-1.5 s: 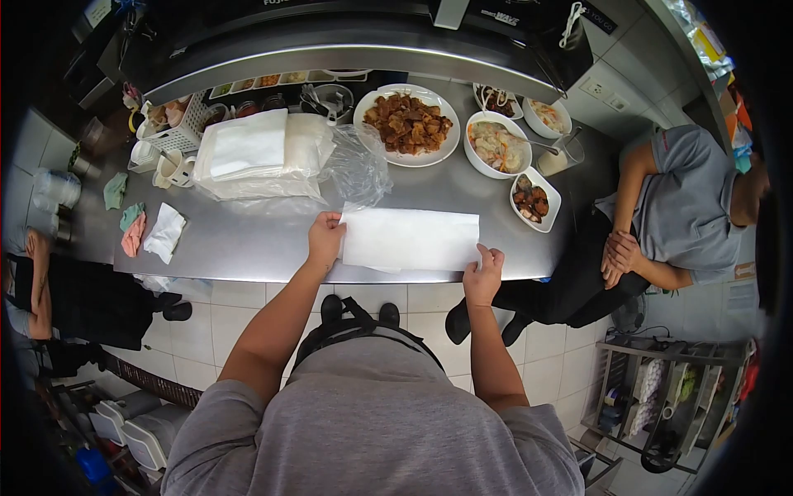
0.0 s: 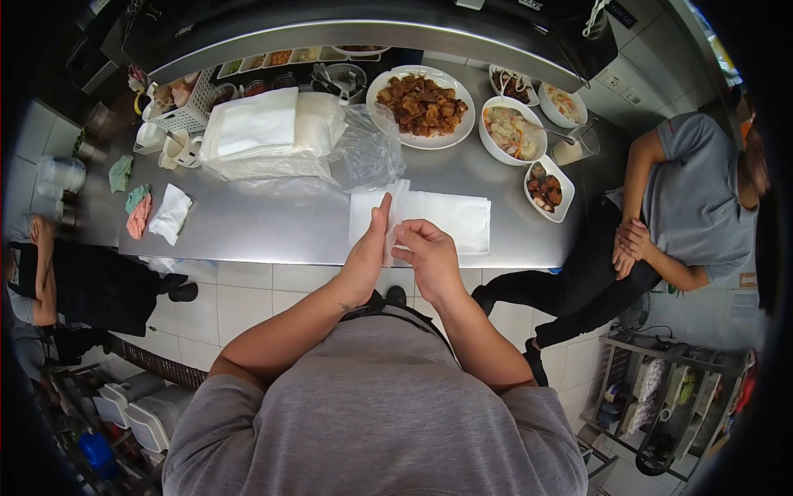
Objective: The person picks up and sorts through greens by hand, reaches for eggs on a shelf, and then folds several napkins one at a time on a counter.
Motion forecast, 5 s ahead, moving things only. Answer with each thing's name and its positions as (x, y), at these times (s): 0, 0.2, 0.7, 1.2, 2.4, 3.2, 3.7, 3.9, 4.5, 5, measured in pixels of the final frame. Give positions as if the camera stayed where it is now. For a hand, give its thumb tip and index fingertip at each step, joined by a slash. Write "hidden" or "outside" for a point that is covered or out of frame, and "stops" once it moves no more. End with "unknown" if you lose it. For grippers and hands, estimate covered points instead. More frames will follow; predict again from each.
white paper napkin: (395, 221) (394, 221) (447, 210) (429, 211) (426, 223) (404, 222) (462, 219) stops
white paper napkin: (258, 122) (258, 122) (258, 122) (258, 122) (258, 122) (258, 122) (246, 118) (235, 123) (245, 122) (244, 133)
left hand: (372, 209)/(389, 201) (376, 211)/(390, 204) (386, 224)/(387, 215) (427, 240)/(424, 227) (361, 202)/(357, 190) (344, 197)/(336, 187) (277, 224)/(275, 216) (238, 233)/(238, 226) (227, 231)/(227, 224) (227, 235)/(230, 228)
right hand: (402, 226)/(398, 227) (401, 226)/(395, 229) (491, 220)/(487, 225) (461, 228)/(455, 222) (481, 213)/(483, 212) (437, 179)/(450, 170) (264, 139)/(251, 134) (244, 123)/(241, 118) (237, 130)/(243, 125) (245, 130)/(250, 127)

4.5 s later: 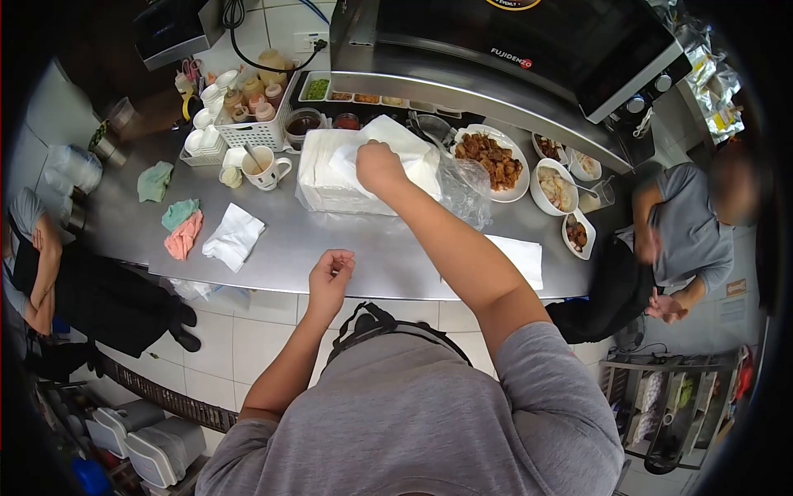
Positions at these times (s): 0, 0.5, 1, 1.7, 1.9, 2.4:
white paper napkin: (369, 156) (361, 166) (368, 159) (384, 212) (445, 231) (502, 272)
left hand: (352, 263)/(352, 256) (355, 267)/(355, 260) (352, 266)/(352, 259) (373, 206)/(385, 187) (443, 229)/(454, 218) (480, 267)/(468, 252)
right hand: (365, 162)/(366, 159) (369, 164)/(369, 162) (375, 168)/(382, 169) (392, 206)/(387, 215) (453, 226)/(446, 236) (536, 272)/(539, 270)

